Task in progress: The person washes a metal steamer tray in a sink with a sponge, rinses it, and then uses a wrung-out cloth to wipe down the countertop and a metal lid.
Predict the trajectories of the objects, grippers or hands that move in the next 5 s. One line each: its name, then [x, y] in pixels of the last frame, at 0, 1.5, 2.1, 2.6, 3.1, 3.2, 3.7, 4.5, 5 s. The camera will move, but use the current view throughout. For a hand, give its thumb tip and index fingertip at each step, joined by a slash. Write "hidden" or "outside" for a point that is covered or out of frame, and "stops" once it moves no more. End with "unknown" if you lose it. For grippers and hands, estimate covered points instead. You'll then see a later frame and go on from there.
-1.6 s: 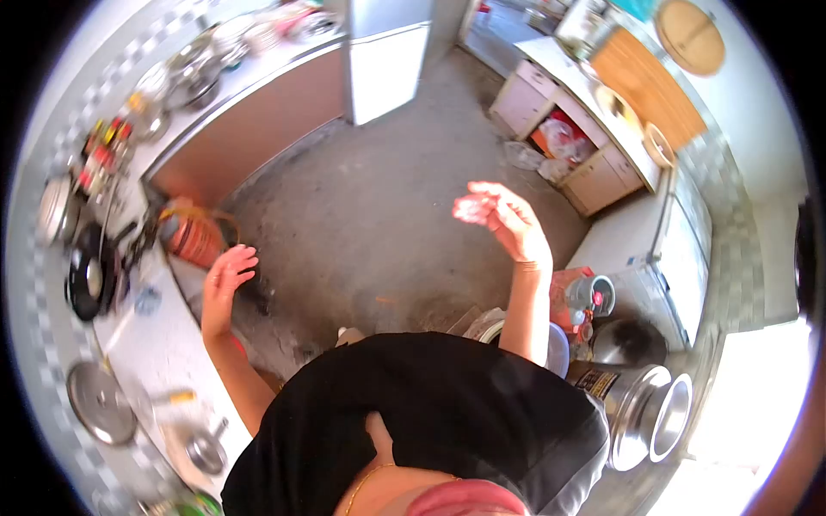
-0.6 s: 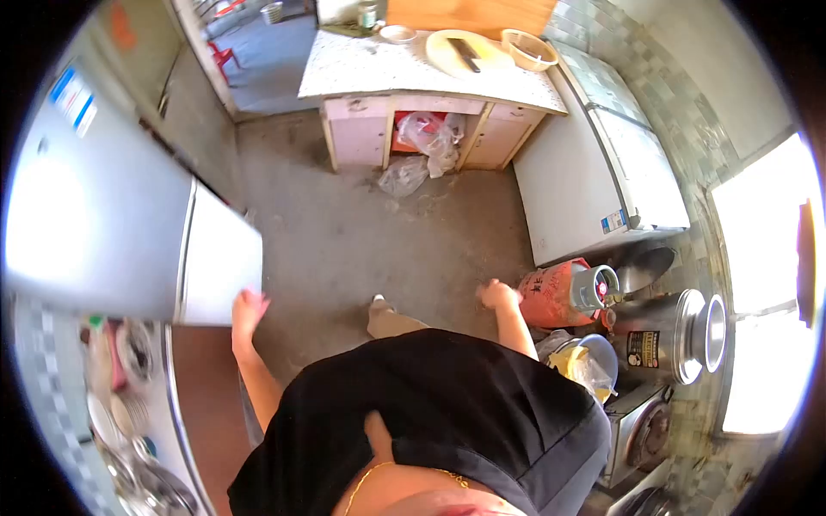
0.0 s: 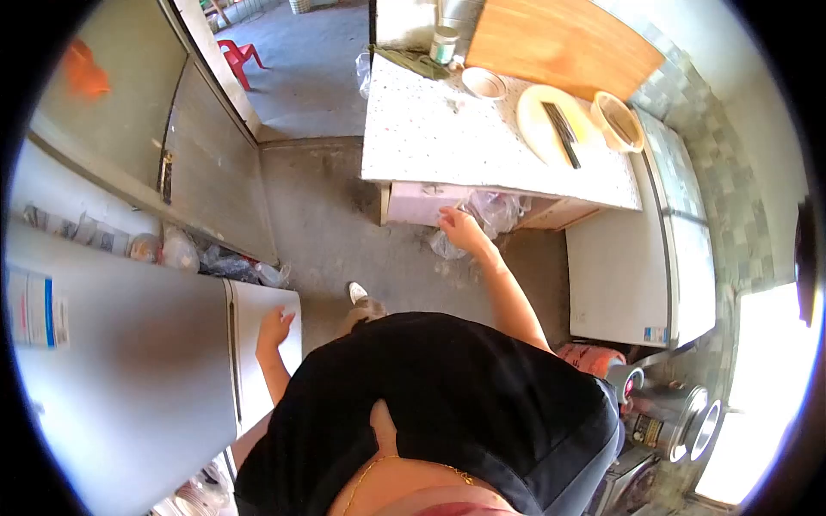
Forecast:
olive green cloth: [413, 61] [402, 240] [447, 501] outside outside outside outside outside outside
left hand: [292, 312]/[282, 306] [391, 223]/[406, 212] [484, 481]/[490, 478] outside outside outside outside outside outside
right hand: [441, 218]/[443, 208] [395, 252]/[417, 256] outside outside outside outside outside outside outside

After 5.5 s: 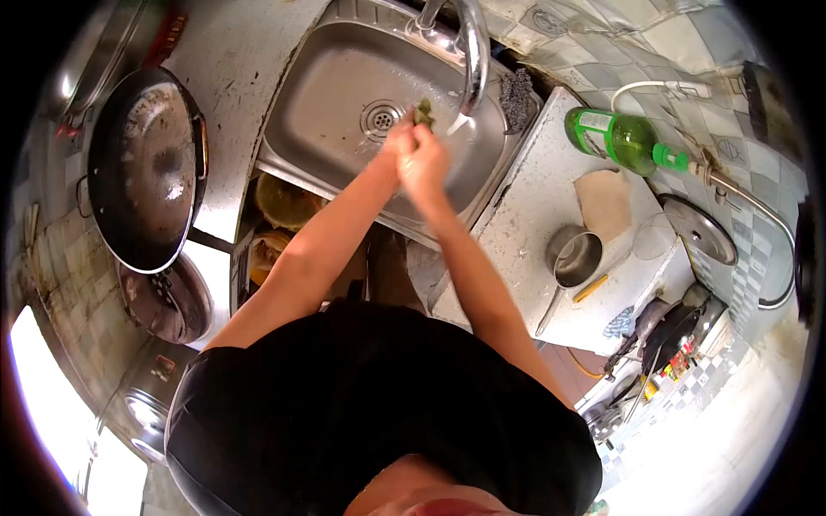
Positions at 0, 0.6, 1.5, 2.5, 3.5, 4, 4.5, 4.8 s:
olive green cloth: [421, 117] [423, 117] [403, 111] [420, 110] [437, 131] [424, 106] [426, 123] [415, 122]
left hand: [420, 123]/[431, 120] [389, 97]/[420, 101] [398, 104]/[416, 107] [402, 110]/[413, 115] [424, 105]/[442, 108] [422, 99]/[429, 104] [418, 101]/[431, 104] [407, 98]/[421, 110]
right hand: [420, 116]/[426, 123] [456, 104]/[449, 100] [400, 103]/[405, 114] [436, 98]/[434, 113] [438, 100]/[437, 110] [444, 108]/[431, 108] [429, 101]/[435, 105] [410, 100]/[421, 107]

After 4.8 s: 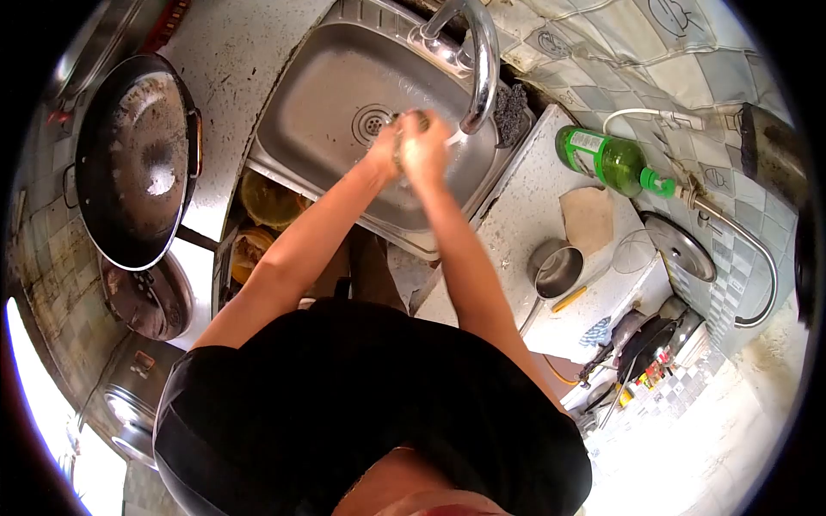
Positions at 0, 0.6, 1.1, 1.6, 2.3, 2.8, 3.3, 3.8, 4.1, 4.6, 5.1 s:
olive green cloth: [410, 132] [424, 138] [434, 148] [453, 143] [419, 157] [458, 148] [458, 112] [495, 201] [501, 205] [508, 209] [492, 401]
left hand: [404, 107]/[417, 121] [422, 116]/[439, 123] [456, 151]/[463, 156] [465, 166]/[453, 162] [434, 146]/[443, 144] [477, 169]/[465, 172] [477, 134]/[455, 122] [500, 228]/[485, 228] [484, 176]/[486, 168] [480, 230]/[488, 197] [519, 368]/[511, 365]
right hand: [408, 110]/[418, 117] [429, 106]/[430, 116] [447, 108]/[422, 104] [452, 82]/[455, 107] [441, 151]/[434, 136] [453, 110]/[442, 124] [471, 72]/[457, 89] [495, 179]/[482, 182] [527, 148]/[503, 156] [525, 212]/[507, 207] [493, 428]/[496, 416]

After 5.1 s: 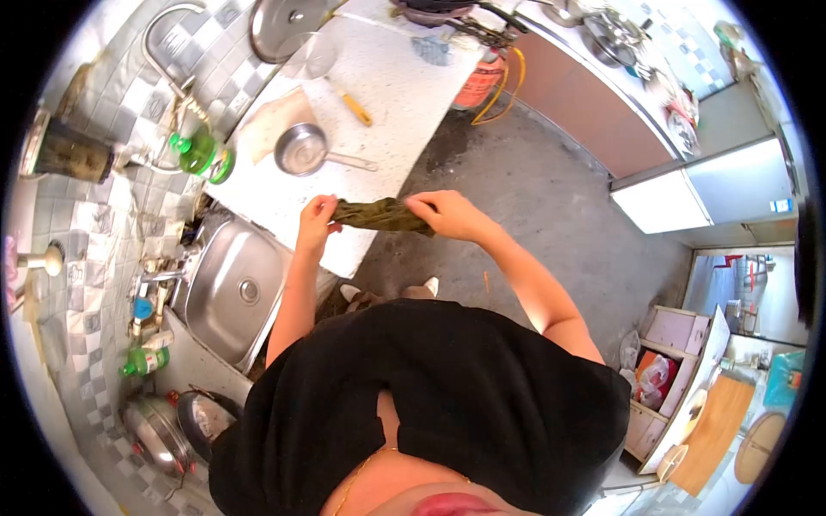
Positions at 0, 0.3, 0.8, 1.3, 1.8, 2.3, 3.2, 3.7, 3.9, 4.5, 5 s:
olive green cloth: [379, 214] [516, 206] [609, 247] [672, 218] [651, 225] [687, 201] [449, 112] [397, 99] [365, 60] [367, 54] [384, 66]
left hand: [332, 193]/[335, 200] [510, 172]/[514, 166] [623, 220]/[624, 211] [671, 167]/[665, 196] [649, 189]/[647, 189] [674, 169]/[676, 163] [419, 135]/[410, 140] [412, 114]/[391, 103] [376, 69]/[359, 62] [377, 68]/[359, 59] [351, 95]/[338, 89]
right hand: [409, 210]/[412, 202] [530, 223]/[537, 195] [609, 280]/[612, 252] [694, 269]/[677, 241] [668, 253]/[664, 257] [702, 224]/[704, 218] [483, 79]/[481, 66] [398, 99]/[397, 78] [366, 60]/[369, 42] [365, 56]/[367, 40] [372, 63]/[365, 51]

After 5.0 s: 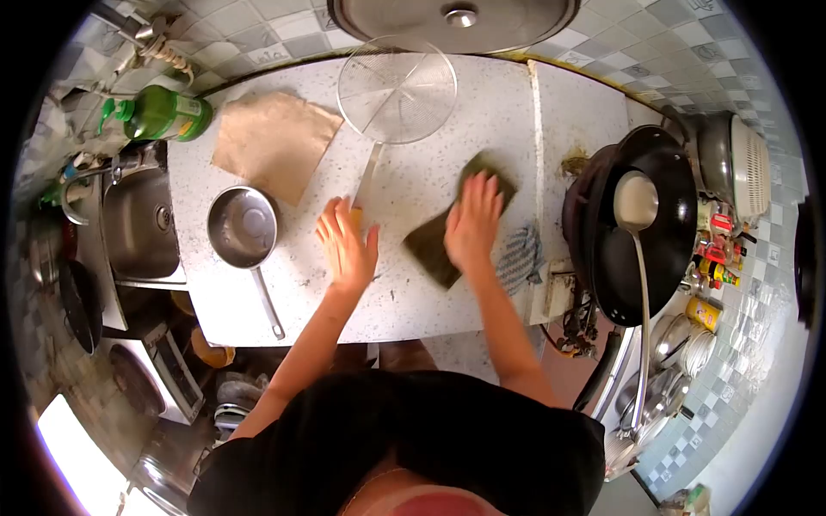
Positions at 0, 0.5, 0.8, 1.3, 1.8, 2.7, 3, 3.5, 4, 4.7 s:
olive green cloth: [460, 219] [382, 163] [408, 125] [363, 178] [317, 141] [379, 190] [316, 101] [284, 114] [437, 248] [442, 188]
wire skimmer with yellow handle: [382, 135] [270, 181] [268, 163] [255, 163] [220, 177] [230, 182] [226, 180] [169, 214] [272, 155] [297, 147]
beige square rag: [275, 143] [275, 143] [275, 143] [275, 143] [275, 143] [309, 250] [307, 254] [307, 254] [307, 254] [308, 234]
left hand: [369, 221]/[362, 200] [298, 275]/[295, 271] [291, 268]/[287, 266] [278, 266]/[266, 263] [256, 272]/[246, 268] [258, 276]/[246, 273] [264, 274]/[253, 273] [220, 299]/[209, 297] [287, 237]/[271, 229] [323, 237]/[319, 237]
right hand: [457, 194]/[476, 168] [348, 152]/[345, 118] [426, 92]/[434, 64] [336, 199]/[328, 173] [305, 157]/[294, 143] [372, 196]/[358, 177] [310, 103]/[311, 81] [279, 129]/[273, 118] [431, 254]/[421, 241] [424, 193]/[430, 172]

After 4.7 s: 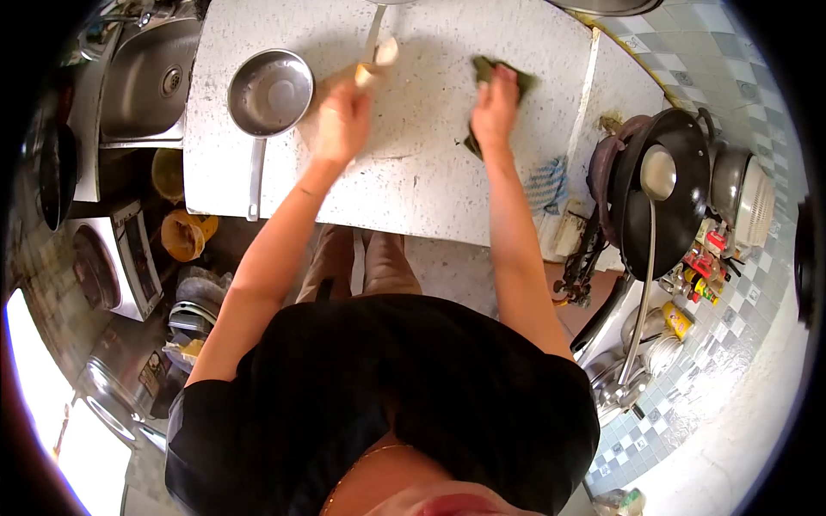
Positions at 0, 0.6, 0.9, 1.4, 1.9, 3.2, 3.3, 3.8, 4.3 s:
olive green cloth: [497, 93] [389, 131] [379, 222] [459, 179] [509, 273] [279, 142] [263, 97] [242, 183] [394, 175]
small steel saucepan with long handle: [270, 97] [270, 97] [270, 97] [270, 97] [270, 97] [188, 121] [140, 156] [128, 152] [246, 57]
beige square rag: [351, 93] [298, 97] [253, 98] [393, 28] [429, 84] stops
blue and white striped cloth: [546, 184] [546, 184] [546, 184] [546, 184] [537, 192] outside stops
left hand: [370, 96]/[364, 97] [231, 76]/[253, 61] [194, 86]/[228, 61] [420, 62]/[409, 73] [523, 191]/[530, 177] [209, 191]/[211, 203] [170, 220]/[175, 232] [143, 209]/[147, 220] [231, 127]/[223, 119]
right hand: [479, 92]/[491, 75] [365, 148]/[372, 123] [395, 228]/[382, 215] [445, 192]/[456, 170] [532, 271]/[532, 265] [270, 151]/[256, 133] [248, 97]/[252, 73] [243, 210]/[220, 193] [382, 179]/[397, 155]

